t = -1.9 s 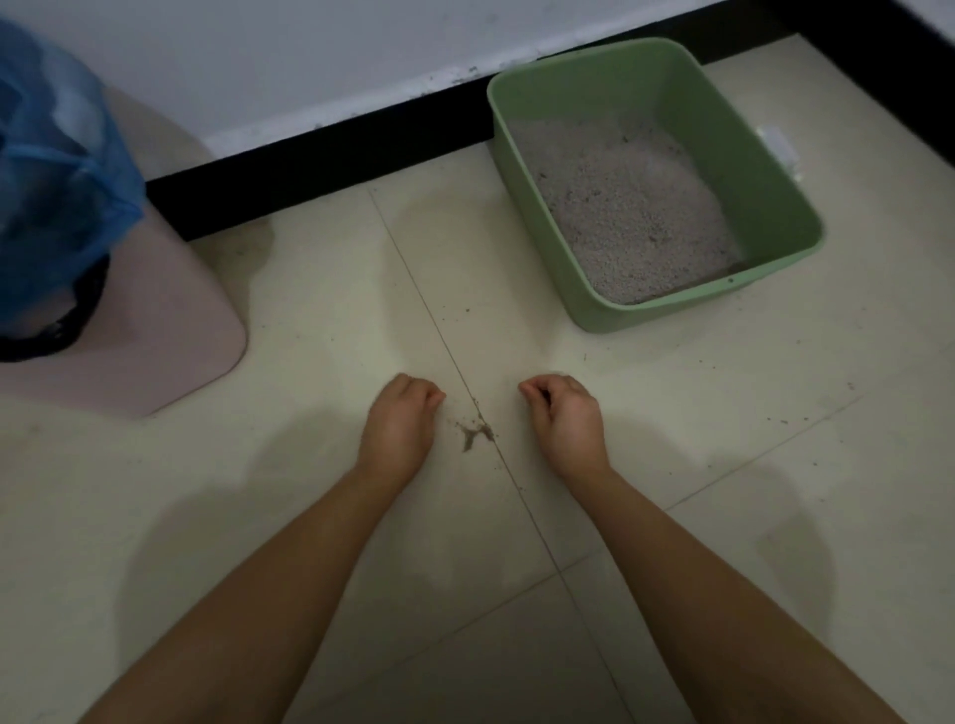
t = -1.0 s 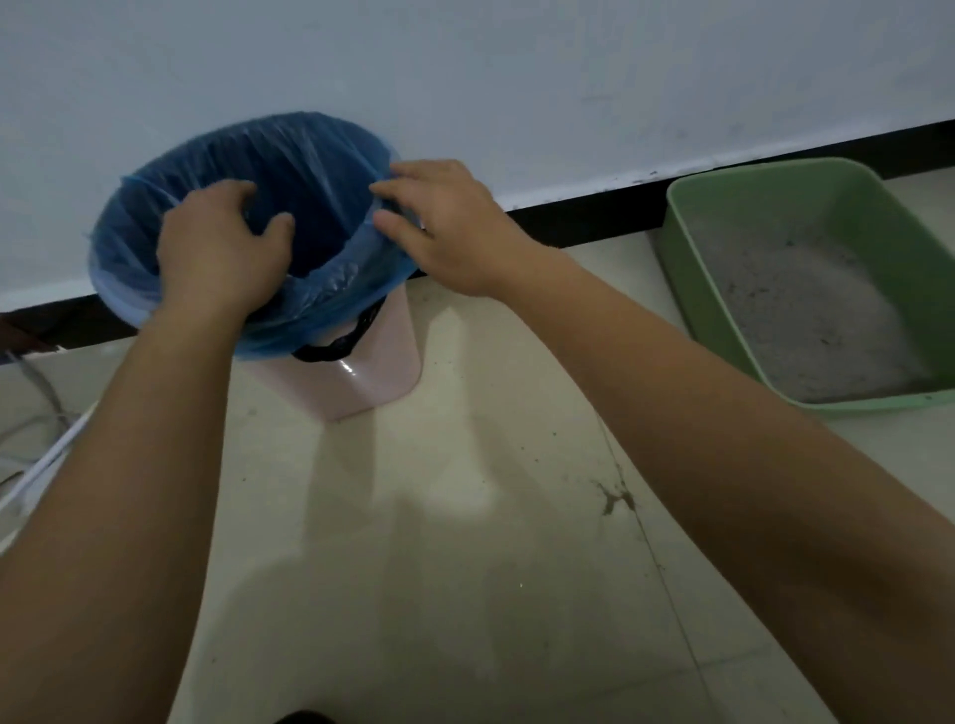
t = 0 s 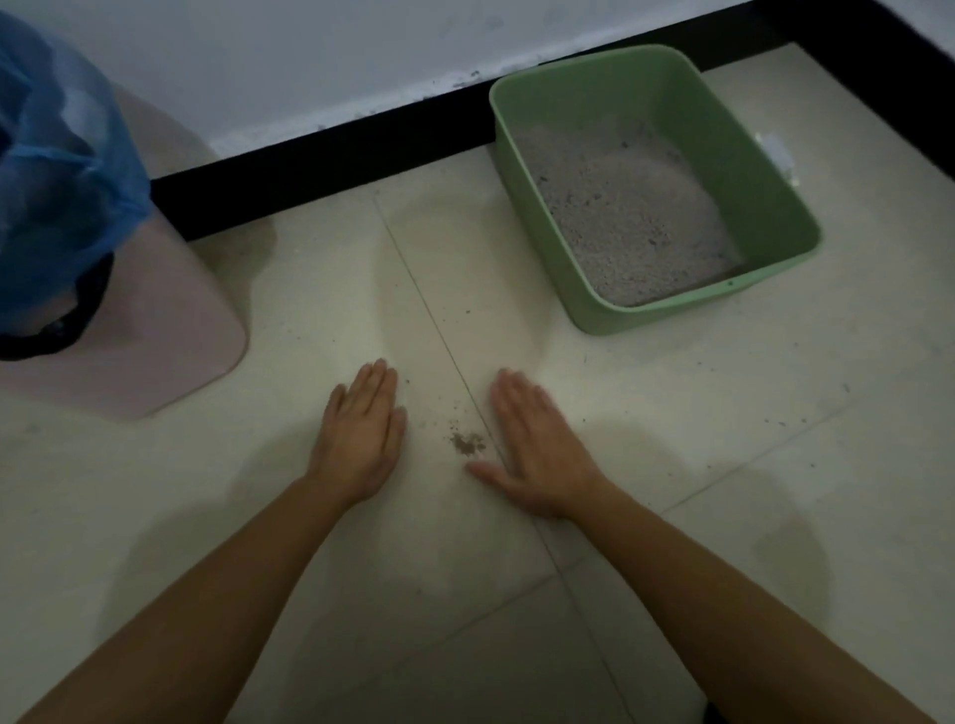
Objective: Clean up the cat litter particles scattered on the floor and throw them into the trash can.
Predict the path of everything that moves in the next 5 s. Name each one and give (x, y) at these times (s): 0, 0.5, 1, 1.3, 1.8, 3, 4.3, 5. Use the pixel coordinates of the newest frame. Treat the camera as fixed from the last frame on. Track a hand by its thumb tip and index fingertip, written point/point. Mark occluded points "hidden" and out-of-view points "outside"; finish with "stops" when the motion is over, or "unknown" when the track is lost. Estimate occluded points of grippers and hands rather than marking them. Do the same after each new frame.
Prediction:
small pile of grey cat litter particles: (467, 443) (471, 445) (458, 445) (448, 439) (460, 435) stops
left hand: (399, 407)/(390, 370) (440, 476)/(454, 426) (371, 446)/(372, 408) (370, 445)/(372, 409) (439, 457)/(430, 440) (372, 336)/(373, 343) (390, 409)/(407, 381) (414, 451)/(416, 418)
right hand: (472, 459)/(499, 381) (490, 471)/(530, 395) (456, 461)/(457, 410) (453, 442)/(452, 433) (482, 419)/(485, 418) (461, 332)/(461, 335) (490, 427)/(502, 375) (471, 445)/(472, 409)

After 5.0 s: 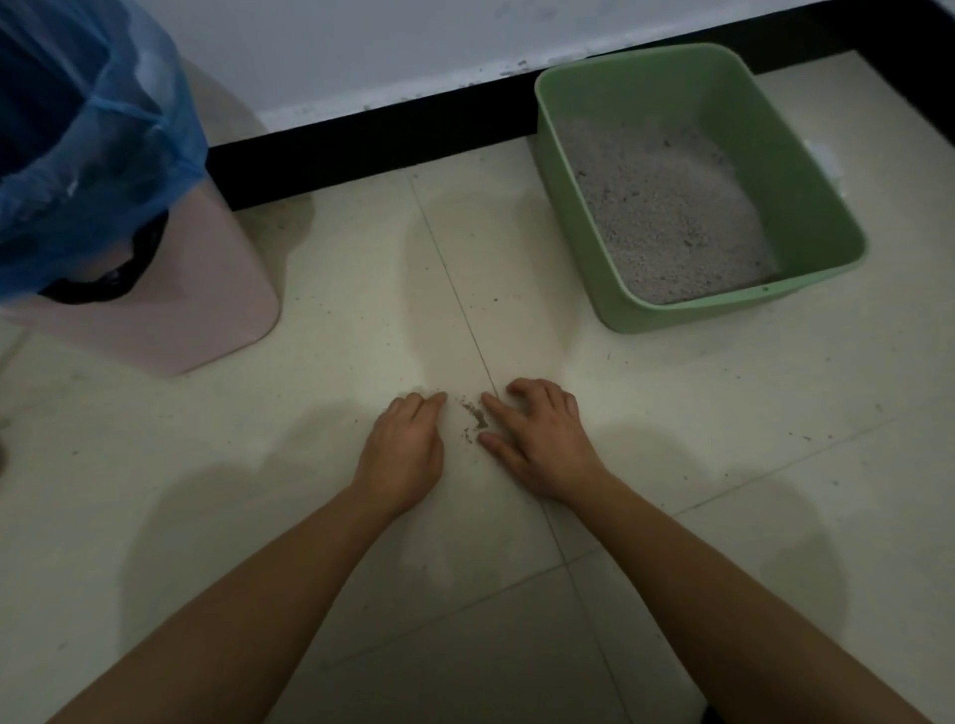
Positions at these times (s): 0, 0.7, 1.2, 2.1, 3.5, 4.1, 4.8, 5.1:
left hand: (432, 431)/(435, 400) (463, 431)/(454, 403) (481, 415)/(477, 408) outside (402, 426)/(397, 390) (405, 428)/(396, 395) (430, 420)/(422, 404) (472, 419)/(463, 406)
right hand: (488, 430)/(491, 396) (526, 405)/(531, 405) (540, 402)/(543, 403) (258, 24)/(259, 44) (467, 457)/(502, 400) (458, 430)/(475, 402) (512, 389)/(512, 391) (556, 390)/(556, 393)

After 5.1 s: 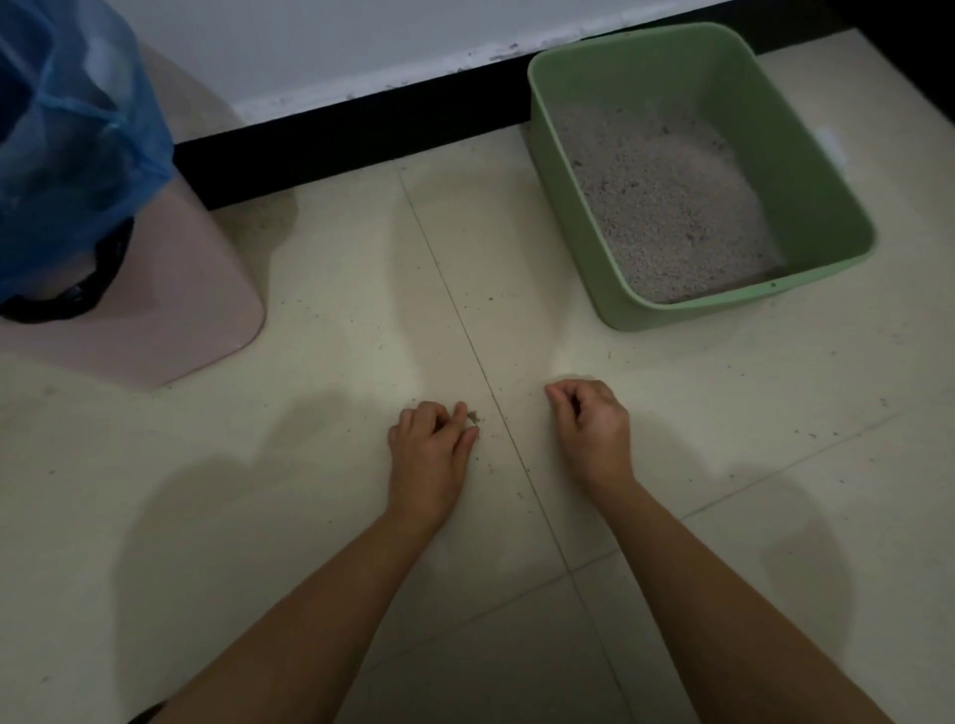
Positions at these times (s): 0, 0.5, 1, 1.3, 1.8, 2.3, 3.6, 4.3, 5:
left hand: (470, 426)/(460, 411) (476, 412)/(472, 413) (430, 412)/(424, 421) (30, 44)/(71, 64) outside (354, 347)/(365, 319) (291, 300)/(311, 270) outside outside
right hand: (556, 392)/(556, 395) (553, 390)/(554, 393) (519, 356)/(519, 363) (340, 106)/(337, 125) (11, 36)/(44, 41) (478, 389)/(477, 374) (448, 225)/(451, 234) (51, 79)/(17, 76) (124, 24)/(63, 10)

